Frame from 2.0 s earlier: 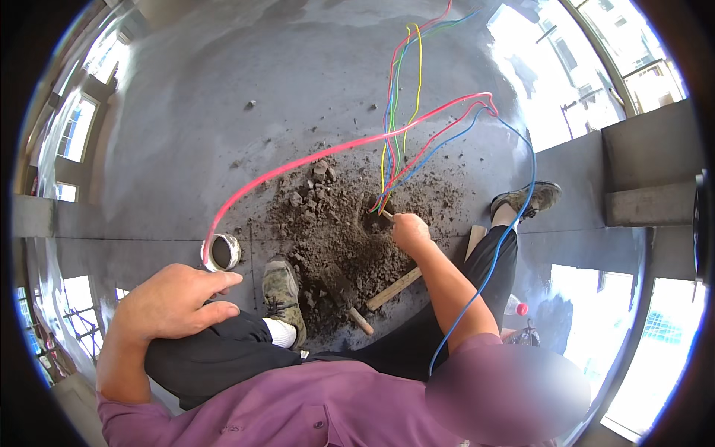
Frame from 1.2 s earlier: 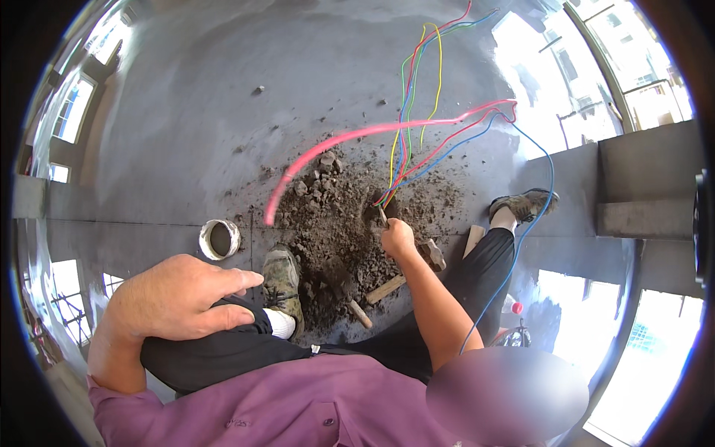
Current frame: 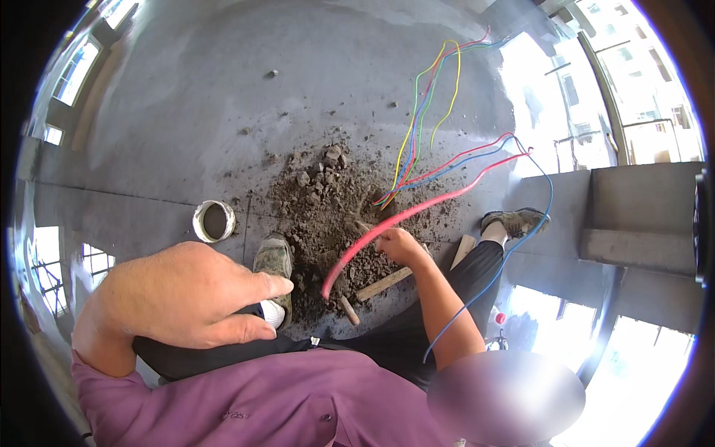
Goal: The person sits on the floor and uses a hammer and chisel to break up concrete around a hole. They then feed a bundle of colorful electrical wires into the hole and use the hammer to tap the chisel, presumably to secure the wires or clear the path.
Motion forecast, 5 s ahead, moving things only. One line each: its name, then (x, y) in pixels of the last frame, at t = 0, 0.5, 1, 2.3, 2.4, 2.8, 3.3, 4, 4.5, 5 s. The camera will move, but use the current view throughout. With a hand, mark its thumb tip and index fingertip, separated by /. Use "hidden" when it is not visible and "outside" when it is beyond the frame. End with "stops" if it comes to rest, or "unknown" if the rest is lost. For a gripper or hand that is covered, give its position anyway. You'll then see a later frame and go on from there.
steel chisel: (369, 229) (371, 206) (370, 205) (340, 271) (338, 278) (356, 289) stops
bundle of colorful wires: (416, 145) (416, 145) (416, 145) (416, 145) (416, 145) (416, 145) (416, 145) (416, 145) (414, 150) (439, 146)
left hand: (265, 338)/(276, 289) (261, 331)/(269, 282) (252, 333)/(263, 282) (257, 330)/(271, 283) (254, 329)/(268, 281) (255, 331)/(268, 283) (261, 328)/(276, 279) (260, 329)/(274, 280) (260, 319)/(269, 275) (279, 322)/(294, 279)
right hand: (382, 238)/(374, 233) (365, 222)/(369, 221) (369, 216)/(372, 221) (352, 282)/(352, 276) (350, 287)/(351, 283) (357, 219)/(368, 206) (357, 225)/(365, 220) (353, 230)/(359, 234) (371, 205)/(375, 202) (387, 178)/(393, 181)

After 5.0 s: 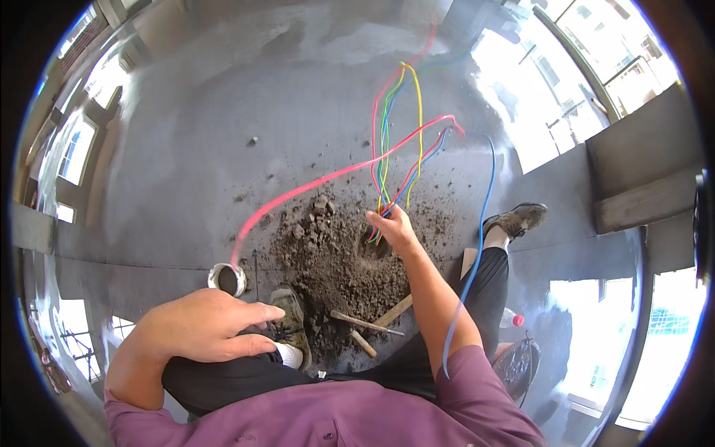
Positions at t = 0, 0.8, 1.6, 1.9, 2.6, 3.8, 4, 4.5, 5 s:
bundle of colorful wires: (393, 173) (385, 233) (367, 218) (419, 208) (461, 176) (404, 183) (379, 196) (394, 167) (445, 182)
left hand: (267, 351)/(278, 316) (313, 185)/(292, 99) (428, 185)/(395, 177) (448, 181)/(419, 175) (491, 179)/(481, 172) (460, 107)/(423, 127) (440, 90)/(405, 128) (460, 86)/(427, 134) (503, 154)/(491, 151)
right hand: (370, 214)/(378, 216) (363, 232)/(369, 210) (443, 248)/(494, 205) (496, 199)/(483, 211) (484, 106)/(455, 144) (360, 188)/(363, 195) (356, 193)/(360, 216) (428, 273)/(461, 222) (522, 136)/(491, 150)

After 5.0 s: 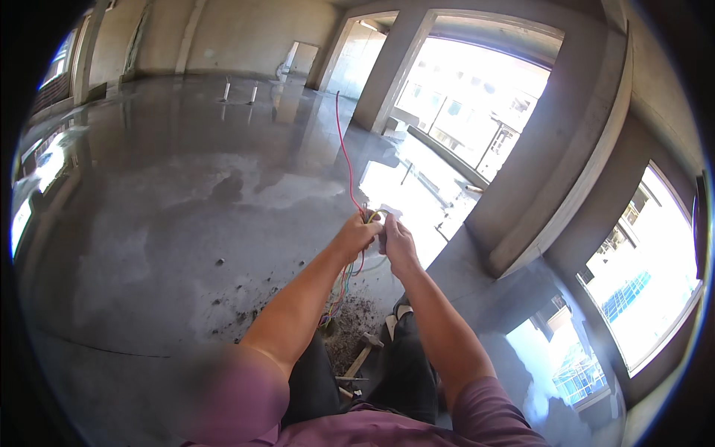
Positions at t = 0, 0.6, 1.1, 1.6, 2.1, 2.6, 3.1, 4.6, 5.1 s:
bundle of colorful wires: (364, 237) (347, 240) (370, 259) (362, 226) (339, 225) (340, 226) (339, 203) (345, 220) (364, 249)
left hand: (382, 222)/(377, 223) (370, 201)/(373, 204) (394, 196)/(391, 208) (377, 176)/(373, 191) (354, 177)/(345, 193) (344, 186)/(340, 179) (345, 185)/(337, 185) (367, 211)/(358, 232) (270, 279)/(249, 248)
right hand: (388, 216)/(379, 227) (356, 228)/(370, 202) (368, 228)/(358, 238) (342, 244)/(341, 244) (317, 235)/(321, 251) (324, 238)/(333, 260) (317, 246)/(319, 255) (322, 261)/(318, 261) (346, 249)/(346, 262)

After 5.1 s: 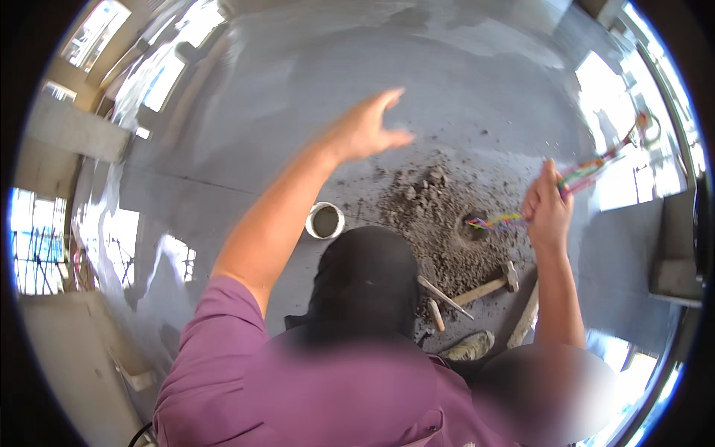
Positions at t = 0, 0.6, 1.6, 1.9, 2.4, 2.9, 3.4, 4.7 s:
bundle of colorful wires: (572, 181) (567, 196) (535, 128) (553, 131) (572, 145) (560, 139) stops
short white pipe sleeve: (325, 221) (344, 181) (580, 206) (589, 186) (495, 219) (470, 232) (473, 240) (485, 224)
left hand: (414, 155)/(400, 99) (339, 186)/(343, 173) (569, 173)/(552, 159) (582, 160)/(564, 154) (595, 163)/(574, 171) (581, 156)/(565, 167) (578, 146)/(563, 159) (568, 160)/(549, 148)
right hand: (547, 162)/(539, 182) (531, 184)/(529, 205) (485, 203)/(494, 163) (579, 214)/(591, 170) (486, 234)/(528, 195) (456, 242)/(495, 220) (457, 241)/(493, 223) (463, 230)/(505, 205)

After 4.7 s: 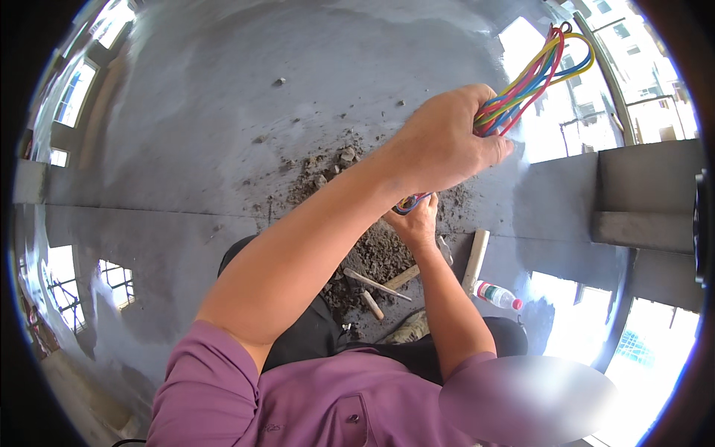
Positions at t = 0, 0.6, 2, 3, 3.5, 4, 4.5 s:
steel chisel: (377, 284) (377, 284) (374, 283) (452, 216) (403, 208) (405, 207) (409, 204)
bundle of colorful wires: (494, 116) (468, 92) (442, 113) stops
short white pipe sleeve: (409, 205) (472, 151) (228, 207) (237, 218) stops
wooden-handled hammer: (407, 275) (407, 275) (407, 275) (407, 275) (420, 264) (440, 267) (517, 238)
left hand: (510, 151)/(486, 136) (503, 81)/(478, 77) (216, 202)/(198, 197) (435, 222)/(430, 215) (398, 207)/(398, 205) (401, 207)/(401, 205) (409, 208)/(407, 207)
right hand: (385, 213)/(430, 181) (443, 152)/(541, 83) (398, 270)/(410, 276) (459, 211)/(450, 218) (401, 259)/(410, 268) (425, 254)/(424, 256) (483, 223)/(486, 228)

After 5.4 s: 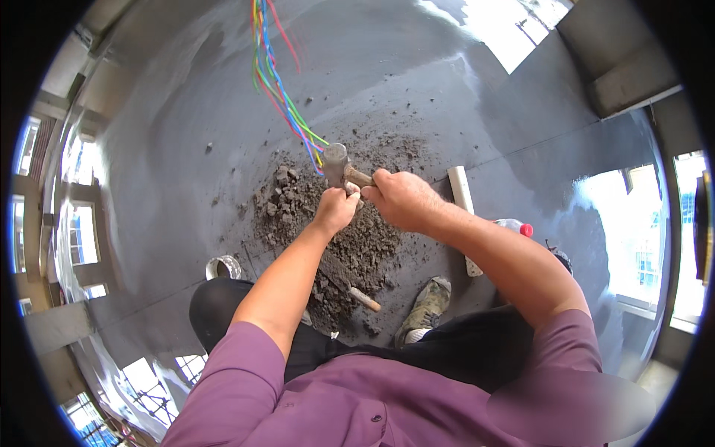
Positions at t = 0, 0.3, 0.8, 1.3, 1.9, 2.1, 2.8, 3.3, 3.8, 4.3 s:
wooden-handled hammer: (366, 181) (366, 177) (380, 137) (366, 134) (347, 122) (350, 119) (361, 159) (366, 153) (351, 145) (345, 157)
right hand: (366, 190)/(385, 189) (364, 193)/(382, 191) (386, 157)/(407, 165) (378, 153)/(402, 162) (362, 143)/(387, 152) (361, 147)/(382, 156) (368, 172)/(389, 181) (376, 166)/(399, 175) (362, 155)/(382, 166) (354, 167)/(373, 175)

